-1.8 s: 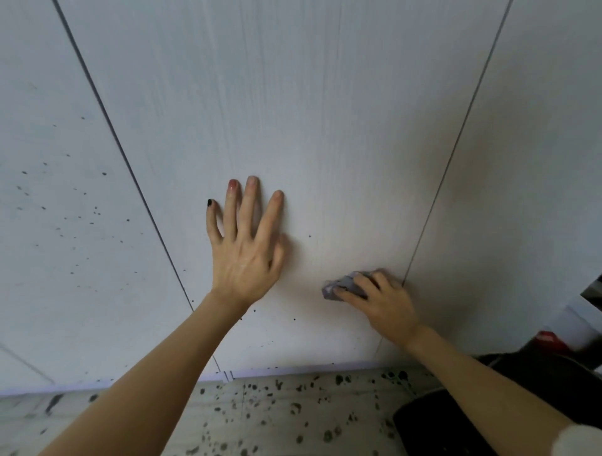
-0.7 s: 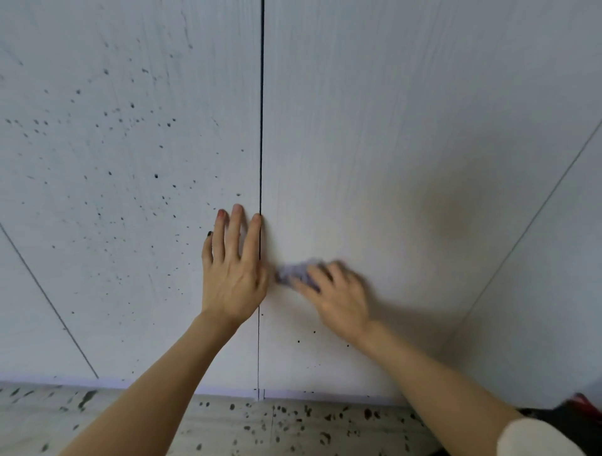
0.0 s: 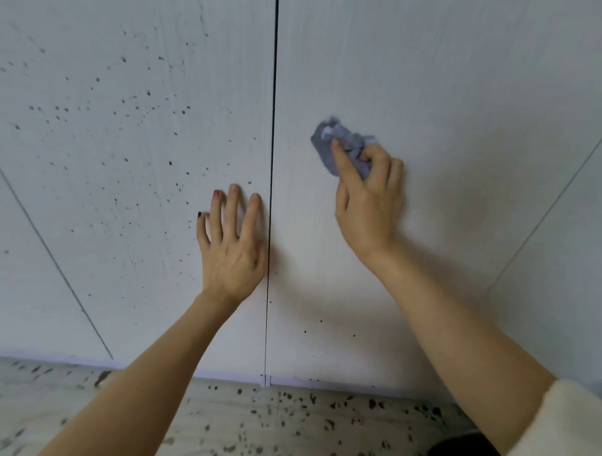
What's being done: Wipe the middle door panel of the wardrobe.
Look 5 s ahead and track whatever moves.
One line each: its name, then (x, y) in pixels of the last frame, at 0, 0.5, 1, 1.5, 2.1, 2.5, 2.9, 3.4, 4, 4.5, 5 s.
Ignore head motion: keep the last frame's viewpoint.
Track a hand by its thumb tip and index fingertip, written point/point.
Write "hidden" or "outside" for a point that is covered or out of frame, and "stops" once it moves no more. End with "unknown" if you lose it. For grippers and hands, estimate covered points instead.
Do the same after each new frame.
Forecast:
purple-gray cleaning cloth: (340, 147) (280, 295) (302, 294) (313, 302) (365, 340) (346, 341) (394, 361) (338, 366) (323, 376) (365, 385) (283, 373)
left hand: (253, 239)/(250, 195) (252, 247)/(242, 216) (256, 247)/(241, 218) (275, 259)/(237, 235) (276, 259)/(236, 237) (275, 260)/(238, 240) (273, 264)/(235, 245) (265, 278)/(223, 287) (265, 282)/(224, 289) (266, 284)/(224, 290) (267, 290)/(224, 291)
right hand: (355, 173)/(338, 139) (293, 297)/(273, 293) (324, 299)/(302, 291) (334, 307)/(309, 296) (383, 370)/(368, 335) (340, 346)/(361, 339) (402, 359)/(404, 368) (349, 370)/(348, 365) (332, 381)/(334, 381) (373, 390)/(378, 387) (294, 386)/(297, 377)

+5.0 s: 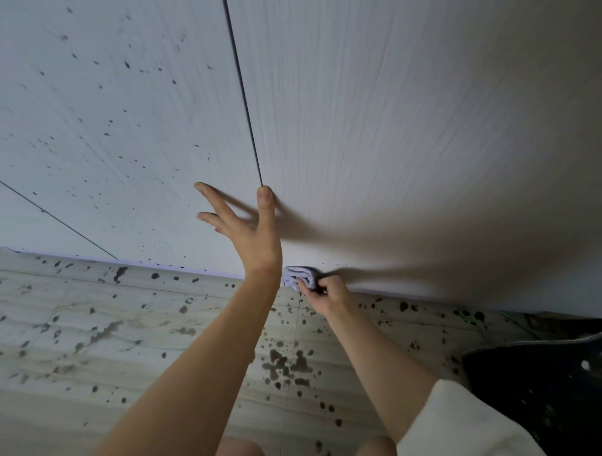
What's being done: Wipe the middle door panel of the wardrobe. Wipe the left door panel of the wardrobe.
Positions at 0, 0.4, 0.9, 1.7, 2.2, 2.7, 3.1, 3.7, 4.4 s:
purple-gray cleaning cloth: (302, 278) (362, 278) (371, 270) (309, 238) (305, 133) outside hidden hidden hidden
left hand: (263, 182)/(198, 183) (259, 192)/(198, 181) (240, 210)/(194, 180) (209, 208)/(158, 172) (200, 178)/(148, 139) outside unknown
right hand: (314, 294)/(319, 282) (370, 282)/(370, 272) (389, 276)/(383, 267) (321, 242)/(317, 231) (320, 141)/(304, 135) unknown

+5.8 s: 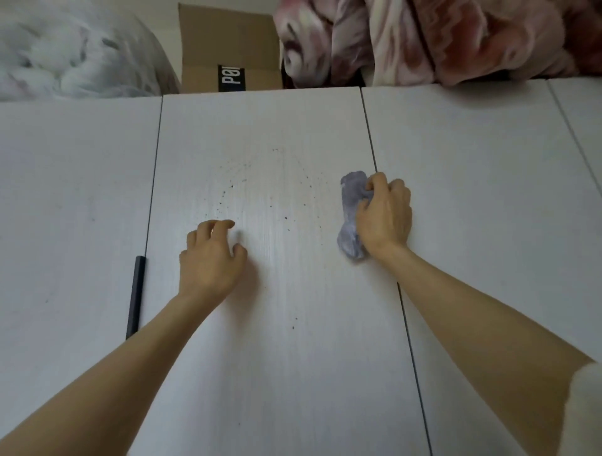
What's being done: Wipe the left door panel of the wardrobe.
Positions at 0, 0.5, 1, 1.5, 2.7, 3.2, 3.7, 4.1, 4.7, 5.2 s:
purple-gray cleaning cloth: (354, 214) (338, 166) (251, 160) (248, 137) (160, 138) (193, 189) (198, 208) (329, 197) (261, 240) (213, 219)
left hand: (234, 241)/(227, 217) (231, 227)/(212, 204) (213, 193)/(202, 169) (196, 182)/(189, 158) (125, 169)/(137, 158) (137, 217)/(146, 194) (158, 226)/(159, 203) (178, 251)/(178, 225) (171, 277)/(161, 246) (138, 299)/(131, 267)
right hand: (373, 197)/(370, 187) (348, 183)/(346, 152) (265, 166)/(255, 139) (252, 148)/(245, 123) (171, 138)/(154, 124) (218, 195)/(191, 185) (222, 214)/(203, 198) (329, 217)/(338, 186) (280, 258)/(266, 232) (230, 234)/(218, 208)

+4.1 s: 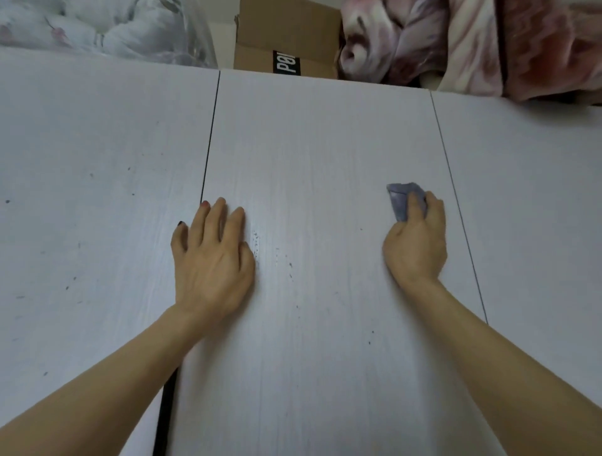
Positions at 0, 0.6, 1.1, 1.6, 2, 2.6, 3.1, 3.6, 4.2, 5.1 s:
purple-gray cleaning cloth: (405, 200) (331, 240) (277, 210) (227, 195) (219, 327) outside (364, 396) (454, 356) outside (247, 297)
left hand: (240, 243)/(234, 214) (229, 273)/(216, 236) (191, 297)/(177, 257) (187, 302)/(174, 268) (190, 321)/(171, 282) (204, 387)/(202, 336) (305, 422)/(300, 367) (364, 453)/(348, 395) outside/(326, 427) (147, 455)/(151, 394)
right hand: (405, 223)/(416, 190) (354, 262)/(336, 231) (297, 230)/(283, 198) (248, 207)/(229, 176) (248, 350)/(217, 325) outside (396, 403)/(367, 381) (477, 386)/(455, 346) outside/(395, 451) (277, 325)/(256, 280)

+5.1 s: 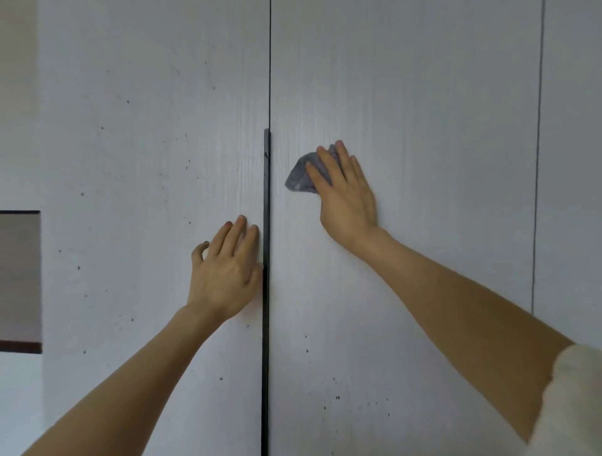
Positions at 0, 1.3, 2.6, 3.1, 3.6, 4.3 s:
purple-gray cleaning cloth: (310, 172) (259, 268) (329, 257) (346, 328) (388, 407) (460, 423)
left hand: (256, 265)/(251, 235) (231, 254)/(241, 234) (252, 336)/(249, 301) (262, 344)/(253, 310) (268, 363)/(253, 325) (354, 410)/(352, 368)
right hand: (335, 194)/(317, 158) (278, 276)/(260, 261) (350, 269)/(333, 253) (376, 332)/(353, 315) (421, 404)/(388, 386) (490, 422)/(455, 402)

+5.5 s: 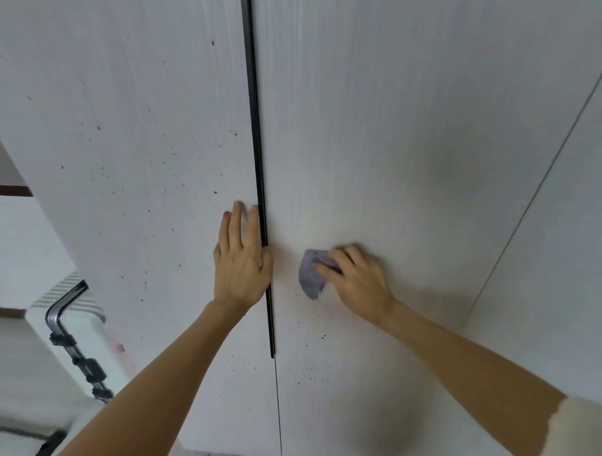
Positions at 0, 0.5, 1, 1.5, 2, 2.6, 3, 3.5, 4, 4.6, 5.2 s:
purple-gray cleaning cloth: (317, 272) (288, 309) (320, 250) (347, 314) (368, 351) (383, 334) (420, 295) (470, 280) (281, 300) (276, 296) (386, 344)
left hand: (262, 248)/(252, 208) (256, 281)/(255, 246) (274, 284)/(267, 249) (312, 305)/(310, 277) (342, 311)/(340, 281) (347, 312)/(342, 283) (344, 314)/(340, 285) (342, 330)/(345, 288) (272, 330)/(260, 296) (254, 325)/(257, 300) (274, 349)/(266, 329)
right hand: (337, 273)/(319, 265) (300, 306)/(290, 305) (337, 250)/(323, 233) (359, 311)/(345, 304) (372, 345)/(364, 338) (396, 338)/(386, 321) (419, 305)/(435, 284) (474, 289)/(506, 278) (289, 310)/(280, 298) (277, 303)/(275, 286) (382, 351)/(401, 345)

